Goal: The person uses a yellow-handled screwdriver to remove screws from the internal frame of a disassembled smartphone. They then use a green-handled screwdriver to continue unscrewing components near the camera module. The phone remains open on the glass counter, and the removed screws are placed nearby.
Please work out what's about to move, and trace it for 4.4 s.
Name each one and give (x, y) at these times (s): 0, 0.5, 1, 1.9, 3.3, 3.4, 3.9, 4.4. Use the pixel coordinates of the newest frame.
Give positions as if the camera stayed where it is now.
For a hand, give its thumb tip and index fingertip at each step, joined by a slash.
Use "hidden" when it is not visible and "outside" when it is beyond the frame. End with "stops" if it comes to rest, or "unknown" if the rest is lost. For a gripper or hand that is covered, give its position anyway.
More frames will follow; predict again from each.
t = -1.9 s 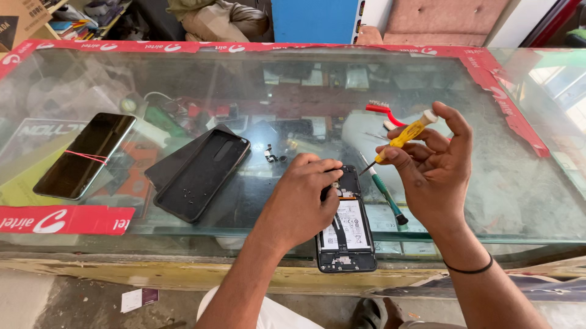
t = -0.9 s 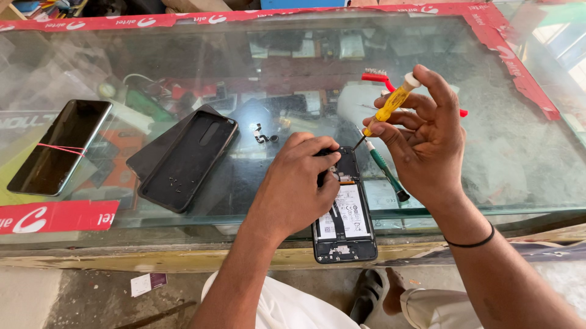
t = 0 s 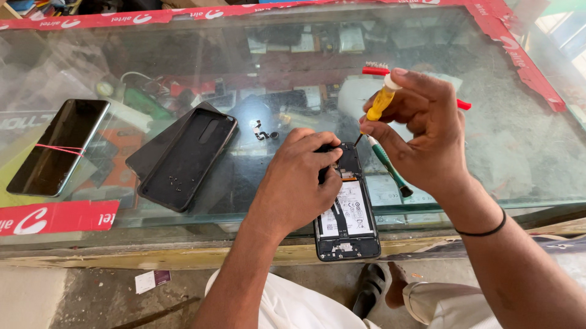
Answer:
right hand: (364, 124)/(399, 77) (356, 131)/(392, 78) (358, 133)/(399, 79) (353, 132)/(396, 70) (355, 129)/(397, 76) (359, 130)/(398, 75) (355, 134)/(397, 76) (353, 130)/(400, 86)

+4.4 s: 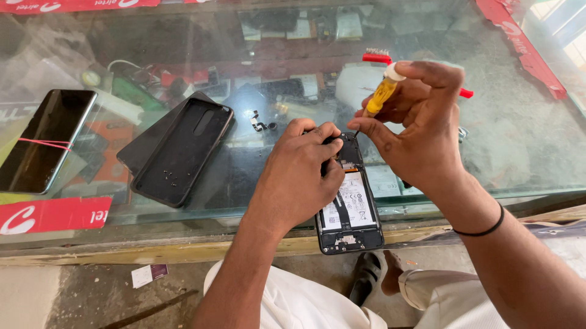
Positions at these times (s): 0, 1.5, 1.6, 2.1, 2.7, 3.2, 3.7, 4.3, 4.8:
yellow-handled screwdriver: (379, 98) (401, 302) (400, 302) (400, 309) (431, 308) (415, 249) (422, 256) (429, 262) (295, 289)
opened smartphone with exposed battery: (347, 195) (335, 236) (335, 237) (335, 241) (344, 236) (339, 182) (345, 167) (342, 161) (342, 161)
left hand: (334, 163)/(339, 142) (342, 185)/(355, 167) (343, 184)/(354, 166) (337, 184)/(344, 158) (318, 163)/(329, 152) (321, 179)/(317, 160) (329, 168)/(323, 151) (326, 184)/(317, 167) (281, 265)/(304, 269)
right hand: (354, 118)/(404, 72) (368, 283)/(370, 272) (366, 285)/(367, 275) (365, 290)/(368, 280) (386, 284)/(382, 271) (386, 237)/(376, 232) (479, 259)/(462, 252) (420, 264)/(420, 256) (350, 277)/(350, 274)

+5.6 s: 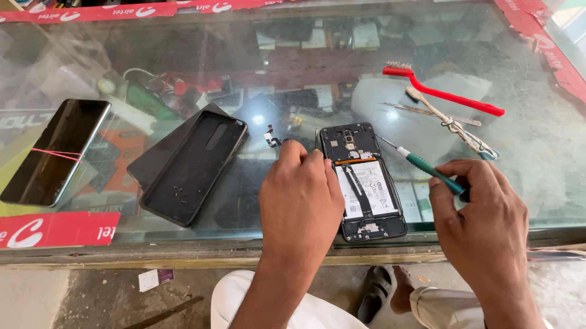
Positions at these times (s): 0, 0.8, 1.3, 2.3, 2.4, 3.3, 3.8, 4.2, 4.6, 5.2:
green-handled screwdriver: (425, 166) (439, 147) (321, 167) (418, 126) (417, 128) (425, 137) (426, 138) (423, 137) (423, 138) (429, 137)
left hand: (328, 165)/(321, 172) (280, 231)/(272, 216) (300, 243)/(285, 221) (272, 239)/(274, 220) (281, 204)/(286, 188) (343, 137)/(362, 112) (343, 138)/(357, 119) (346, 136)/(356, 118) (350, 135)/(358, 118) (357, 136)/(360, 123)
right hand: (437, 181)/(446, 176) (459, 164)/(460, 143) (355, 176)/(340, 161) (448, 133)/(435, 125) (446, 135)/(434, 129) (461, 148)/(445, 142) (456, 150)/(442, 145) (453, 149)/(439, 143) (454, 149)/(439, 142) (463, 147)/(448, 142)

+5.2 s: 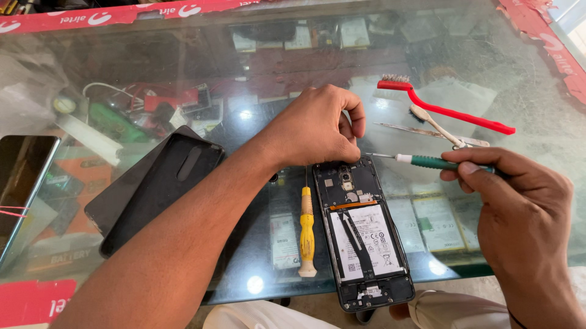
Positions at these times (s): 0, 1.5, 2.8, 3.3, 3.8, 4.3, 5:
yellow-handled screwdriver: (307, 223) (302, 236) (440, 94) (424, 106) (418, 107) (391, 114) (401, 115)
green-handled screwdriver: (432, 163) (411, 193) stops
left hand: (350, 156)/(352, 141) (343, 157)/(355, 135) (341, 166)/(348, 145) (341, 168)/(349, 145) (342, 167)/(348, 144) (341, 165)/(348, 145) (346, 167)/(356, 155)
right hand: (468, 168)/(450, 161) (286, 295)/(290, 282) (419, 115)/(477, 41) (408, 124)/(451, 54) (402, 127)/(444, 57) (375, 148)/(413, 78) (371, 144)/(432, 73)

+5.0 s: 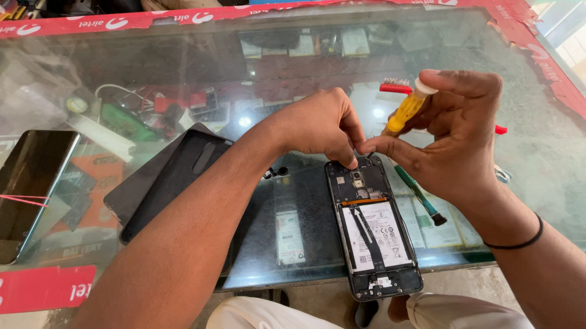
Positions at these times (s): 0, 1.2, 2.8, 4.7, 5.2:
yellow-handled screwdriver: (404, 113) (398, 115) (485, 225) (303, 214) (303, 214)
green-handled screwdriver: (414, 188) (414, 188) (414, 188) hidden (228, 272)
left hand: (351, 164)/(360, 154) (348, 165)/(358, 156) (354, 159)/(362, 152) (260, 282)/(243, 288) (260, 281)/(248, 291)
right hand: (375, 141)/(432, 74) (380, 140)/(426, 81) (479, 231)/(498, 226) (347, 228)/(362, 213) (248, 258)/(264, 246)

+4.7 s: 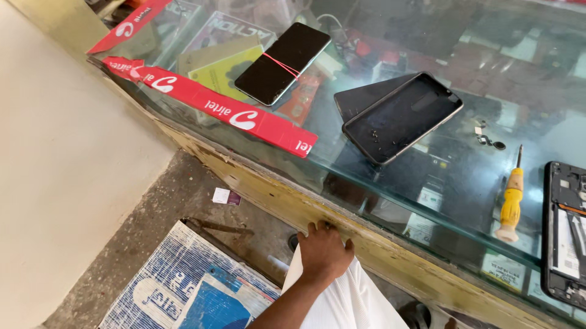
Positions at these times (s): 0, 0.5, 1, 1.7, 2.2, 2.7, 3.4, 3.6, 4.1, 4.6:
green-handled screwdriver: hidden (440, 202) (421, 200) (419, 197) (435, 201) outside outside outside outside outside
opened smartphone with exposed battery: (567, 235) (567, 235) (567, 235) (567, 235) (567, 235) (567, 235) (571, 250) (567, 252) (567, 247) (560, 245)
left hand: (350, 242)/(331, 238) (350, 242)/(334, 243) (350, 243)/(333, 246) (351, 242)/(333, 246) (350, 242)/(334, 245) (344, 239)/(339, 236) outside outside outside (460, 163)/(466, 155)
right hand: (524, 241)/(552, 236) (451, 202)/(468, 201) (423, 204)/(435, 206) (422, 200)/(436, 203) (447, 205)/(457, 214) outside outside outside outside outside

